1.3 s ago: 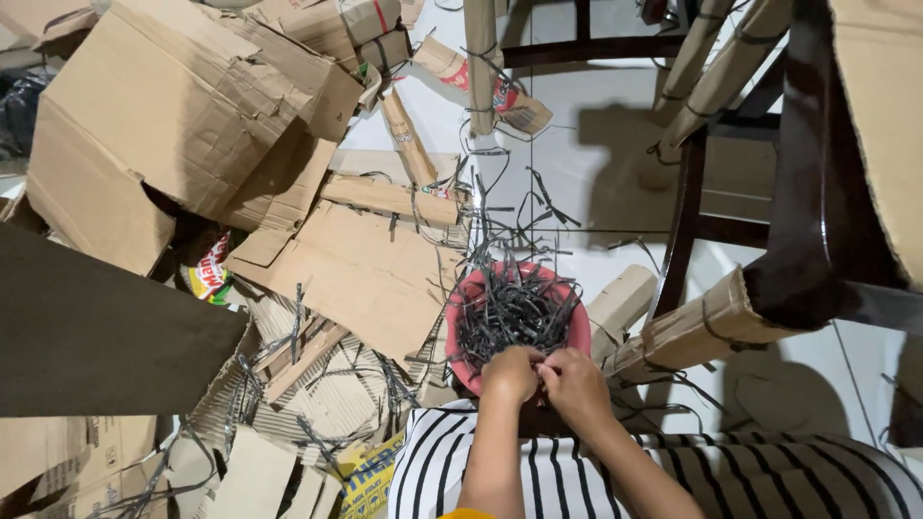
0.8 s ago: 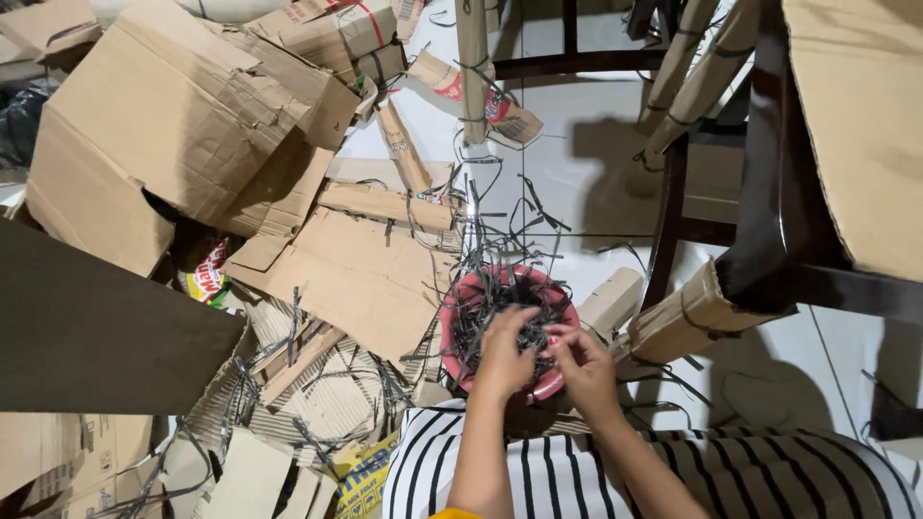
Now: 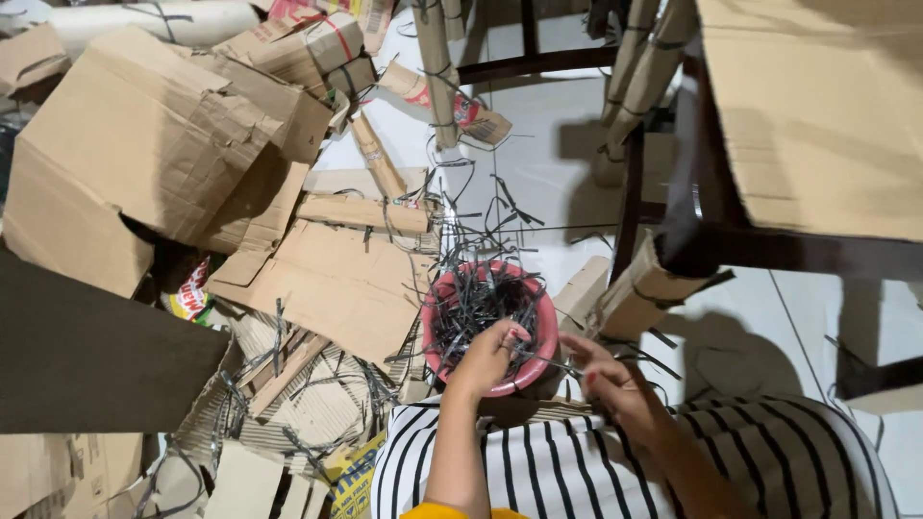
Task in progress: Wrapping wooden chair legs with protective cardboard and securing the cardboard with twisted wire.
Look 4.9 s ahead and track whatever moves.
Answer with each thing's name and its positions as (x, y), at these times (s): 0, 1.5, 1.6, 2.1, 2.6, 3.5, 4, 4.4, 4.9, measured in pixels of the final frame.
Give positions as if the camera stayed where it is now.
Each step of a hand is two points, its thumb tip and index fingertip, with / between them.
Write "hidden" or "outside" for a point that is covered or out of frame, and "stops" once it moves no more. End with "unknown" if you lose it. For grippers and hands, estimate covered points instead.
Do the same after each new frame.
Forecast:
dark wooden chair wrapped in cardboard: (793, 144) (882, 127) (889, 117) (852, 117) (911, 139) outside outside outside outside
left hand: (511, 338)/(527, 339) (616, 328)/(597, 282) (616, 328)/(599, 283) (623, 340)/(605, 303) (632, 356)/(610, 314) (752, 367)/(716, 339) outside/(821, 371) (896, 390)/(854, 365) (905, 385)/(888, 376)
right hand: (583, 380)/(573, 393) (664, 407)/(669, 408) (677, 412)/(678, 412) (734, 414)/(735, 409) (638, 404)/(662, 382) (721, 363)/(717, 365) (754, 366)/(781, 360) (860, 363)/(826, 375) (873, 385)/outside

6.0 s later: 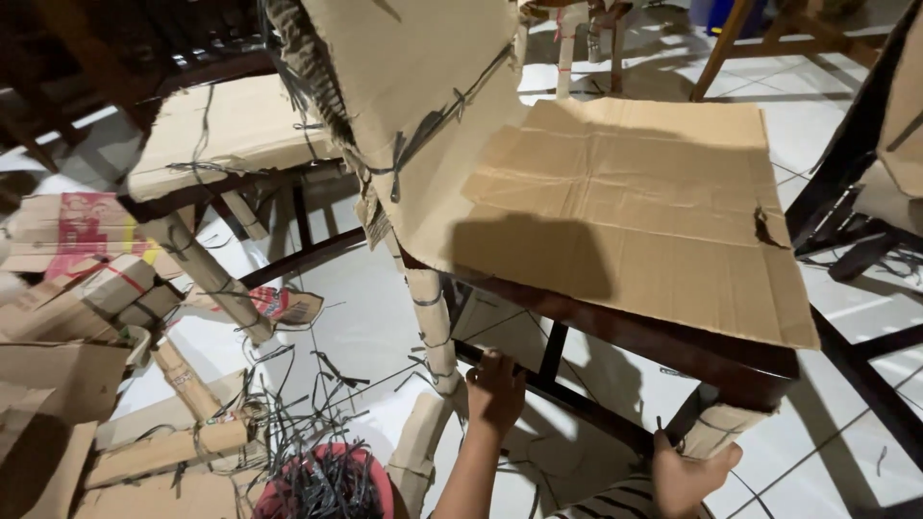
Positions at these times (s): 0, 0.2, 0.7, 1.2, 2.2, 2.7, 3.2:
dark wooden chair wrapped in cardboard: (606, 231) (593, 229) (537, 241) (564, 237) (372, 397) stops
red plastic bowl of black ties: (326, 490) (326, 490) (326, 490) (326, 490) (326, 490) outside outside
left hand: (520, 374)/(513, 360) (514, 380)/(508, 366) (496, 410)/(485, 397) (501, 456)/(501, 408) outside outside outside
right hand: (664, 434)/(713, 430) (662, 430)/(701, 421) (644, 422)/(677, 407) (673, 410)/(711, 397) outside outside outside

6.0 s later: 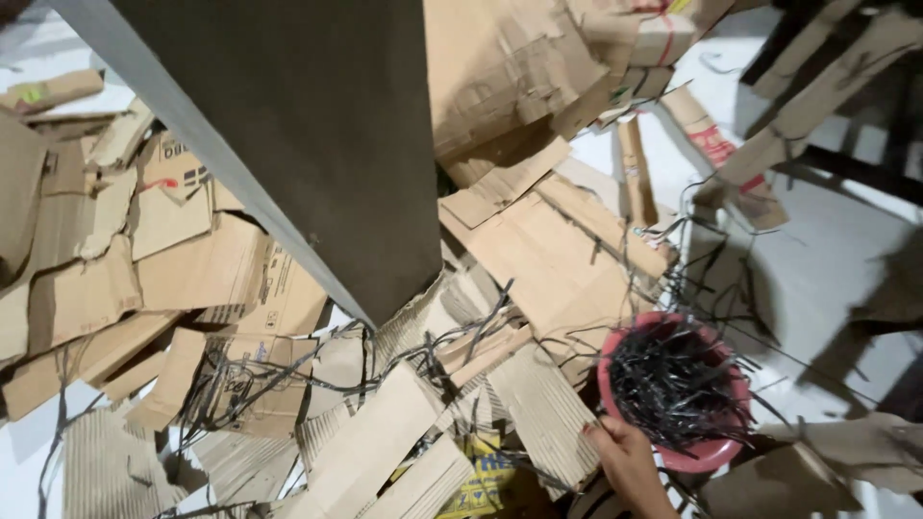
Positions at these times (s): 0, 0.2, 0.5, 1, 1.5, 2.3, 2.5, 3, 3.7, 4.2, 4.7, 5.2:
rectangular corrugated cardboard piece: (545, 415) (555, 436) (597, 473) outside outside outside outside outside outside outside outside outside
black tie strand: hidden (525, 481) (592, 484) outside outside outside hidden hidden hidden outside outside outside
right hand: (592, 434)/(597, 455) (609, 451)/(604, 470) (658, 479)/(645, 489) outside/(765, 500) outside outside outside outside outside outside outside outside

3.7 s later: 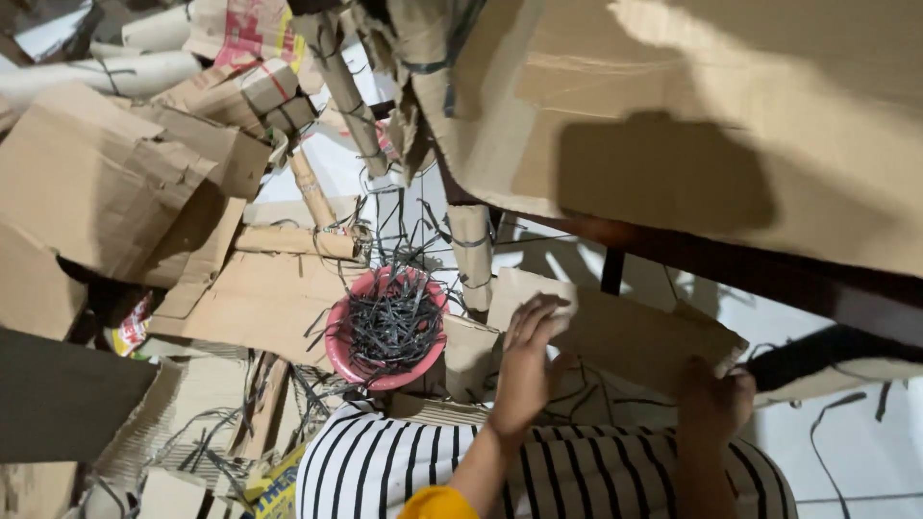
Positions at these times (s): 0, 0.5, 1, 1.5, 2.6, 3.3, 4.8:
black tie strand: hidden (556, 345) (567, 325) (563, 324) (533, 305) (516, 318) (482, 349)
left hand: (568, 358)/(572, 319) (535, 321)/(555, 295) (526, 315)/(532, 308) (543, 352)/(538, 313) (550, 353)/(526, 321) (511, 344)/(506, 317) (512, 388)/(499, 386)
right hand: (701, 366)/(713, 377) (643, 376)/(658, 343) (638, 355)/(651, 346) (634, 349)/(654, 330) (589, 347)/(593, 334) (516, 339)/(515, 332) (482, 325)/(508, 319)

